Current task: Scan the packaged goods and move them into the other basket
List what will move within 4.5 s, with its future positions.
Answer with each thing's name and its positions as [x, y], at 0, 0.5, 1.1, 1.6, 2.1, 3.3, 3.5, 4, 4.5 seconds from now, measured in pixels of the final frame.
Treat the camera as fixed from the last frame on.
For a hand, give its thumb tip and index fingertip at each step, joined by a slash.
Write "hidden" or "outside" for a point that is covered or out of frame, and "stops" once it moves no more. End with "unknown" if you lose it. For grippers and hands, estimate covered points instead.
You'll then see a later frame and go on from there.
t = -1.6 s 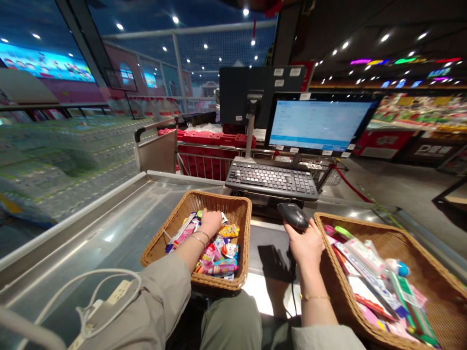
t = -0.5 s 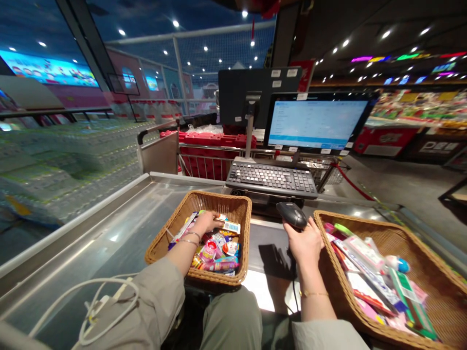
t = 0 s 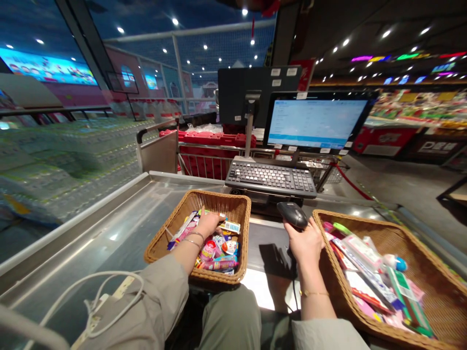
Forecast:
black handheld barcode scanner: [293, 215] [293, 216] [286, 216] [282, 216] [278, 218] [269, 222] [269, 222] [272, 220] [299, 217]
flat yellow and white packet with blue label: [230, 227] [228, 226] [231, 207] [245, 197] [257, 199] [257, 201] [257, 201] [258, 200] [271, 200]
left hand: [222, 233]/[225, 222] [220, 230]/[220, 223] [219, 209]/[223, 202] [233, 204]/[233, 194] [247, 206]/[246, 195] [246, 207]/[246, 196] [245, 207]/[245, 196] [247, 208]/[246, 196] [259, 209]/[258, 197]
right hand: [286, 221]/[292, 220] [287, 223]/[293, 221] [281, 223]/[289, 217] [278, 223]/[284, 218] [276, 224]/[280, 223] [270, 229]/[270, 227] [270, 229]/[270, 226] [272, 228]/[274, 226] [293, 223]/[300, 217]

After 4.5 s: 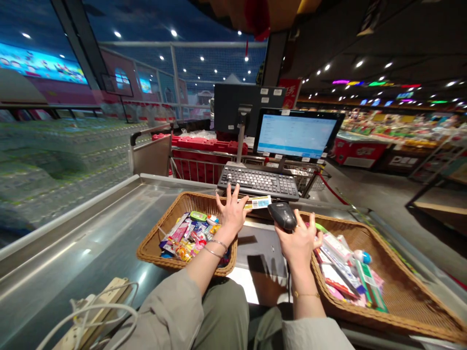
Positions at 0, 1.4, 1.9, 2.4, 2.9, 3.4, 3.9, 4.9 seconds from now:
black handheld barcode scanner: [282, 216] [422, 249] [445, 264] [410, 249] [331, 219] [282, 211] [267, 214] [270, 218]
flat yellow and white packet with blue label: [260, 202] [329, 230] [355, 245] [353, 249] stops
left hand: [248, 209]/[248, 198] [316, 227]/[322, 218] [340, 233]/[361, 224] [326, 234]/[327, 215] [283, 225]/[282, 203] [234, 217]/[233, 199] [225, 233]/[225, 218] [223, 246]/[218, 242]
right hand: [277, 221]/[284, 217] [400, 250]/[410, 260] [418, 261]/[430, 272] [391, 250]/[398, 257] [320, 224]/[330, 223] [276, 216]/[283, 213] [262, 220]/[268, 217] [266, 223]/[272, 219]

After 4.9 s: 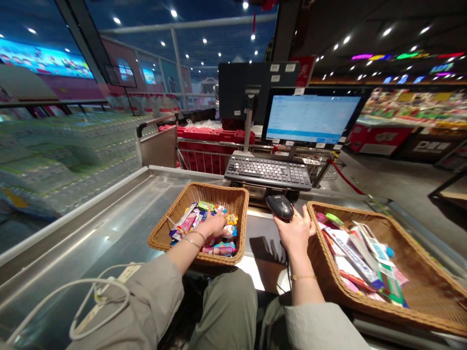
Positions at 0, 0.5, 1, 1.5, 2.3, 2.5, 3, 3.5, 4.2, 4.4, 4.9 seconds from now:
white and blue candy egg: [228, 231] [219, 217] [222, 213] [224, 211] [223, 209] [228, 204] [241, 193] [253, 193] stops
left hand: [231, 235]/[226, 231] [224, 218]/[217, 220] [226, 219]/[228, 215] [225, 216]/[229, 208] [223, 216]/[224, 204] [227, 210]/[228, 197] [239, 198]/[240, 185] [252, 200]/[251, 185] stops
right hand: [275, 213]/[281, 209] [274, 213]/[279, 210] [277, 213]/[284, 208] [279, 213]/[282, 211] [276, 214]/[279, 213] [275, 215]/[278, 212] [275, 217]/[277, 213] [276, 219]/[277, 216] stops

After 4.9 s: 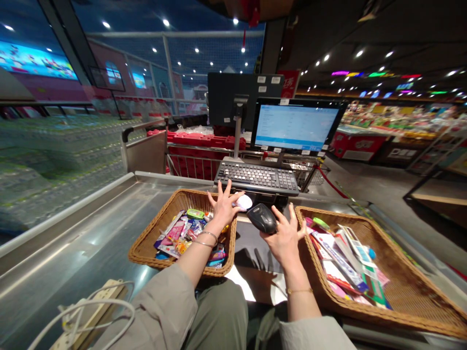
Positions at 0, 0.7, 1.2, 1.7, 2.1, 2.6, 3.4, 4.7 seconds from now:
black handheld barcode scanner: [262, 219] [261, 219] [261, 219] [264, 218] [288, 218] [336, 224] [417, 254] [306, 214]
white and blue candy egg: [244, 202] [244, 203] [245, 201] [246, 199] [260, 201] [295, 210] [341, 229] hidden
right hand: [266, 229]/[264, 224] [266, 230]/[263, 225] [266, 229]/[263, 225] [268, 228]/[268, 219] [287, 225]/[291, 225] [324, 228]/[360, 222] [399, 254]/[448, 259] [302, 219]/[309, 218]

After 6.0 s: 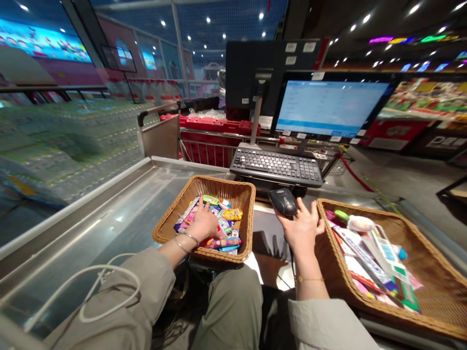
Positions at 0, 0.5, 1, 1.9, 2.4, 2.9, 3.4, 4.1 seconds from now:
black handheld barcode scanner: [283, 202] [284, 203] [285, 203] [285, 204] [285, 205] [278, 206] [271, 210] [270, 212]
white and red candy egg: hidden hidden hidden hidden [236, 215] [240, 195] [248, 193] [250, 194]
left hand: [227, 238]/[215, 228] [229, 220]/[230, 211] [226, 219]/[228, 211] [232, 232]/[242, 222] [236, 226]/[241, 214] [242, 205]/[242, 187] [250, 204]/[249, 185] [251, 203]/[250, 185]
right hand: [278, 208]/[284, 209] [279, 209]/[284, 210] [281, 209]/[285, 212] [282, 210]/[286, 212] [281, 210]/[286, 212] [278, 214]/[280, 215] [272, 222]/[275, 220] [272, 223]/[274, 219]

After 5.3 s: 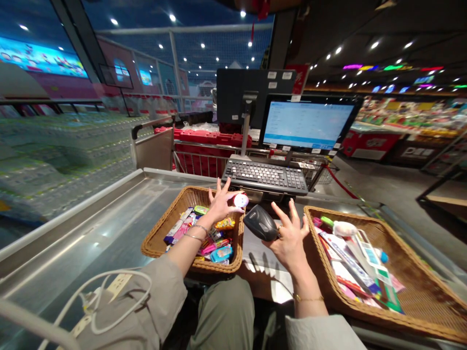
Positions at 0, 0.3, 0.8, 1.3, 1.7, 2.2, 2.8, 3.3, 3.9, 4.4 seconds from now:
black handheld barcode scanner: [261, 224] [262, 224] [263, 225] [263, 224] [284, 220] [352, 227] [430, 255] [380, 230] [294, 208] [278, 210]
white and red candy egg: [240, 201] [241, 203] [241, 205] [242, 202] [256, 201] [298, 212] [340, 251] hidden hidden hidden
left hand: [244, 211]/[242, 192] [242, 214]/[243, 194] [241, 215]/[245, 197] [242, 213]/[246, 194] [257, 213]/[259, 193] [299, 227]/[304, 203] [350, 253]/[361, 239] [302, 226]/[302, 203] [230, 217]/[231, 202] [226, 251]/[214, 244]
right hand: [267, 234]/[266, 229] [268, 234]/[268, 232] [272, 235]/[269, 233] [271, 232]/[269, 229] [289, 231]/[289, 226] [344, 233]/[358, 225] [411, 256]/[456, 255] [367, 234]/[401, 229] [288, 212]/[295, 213] [274, 217]/[280, 217]

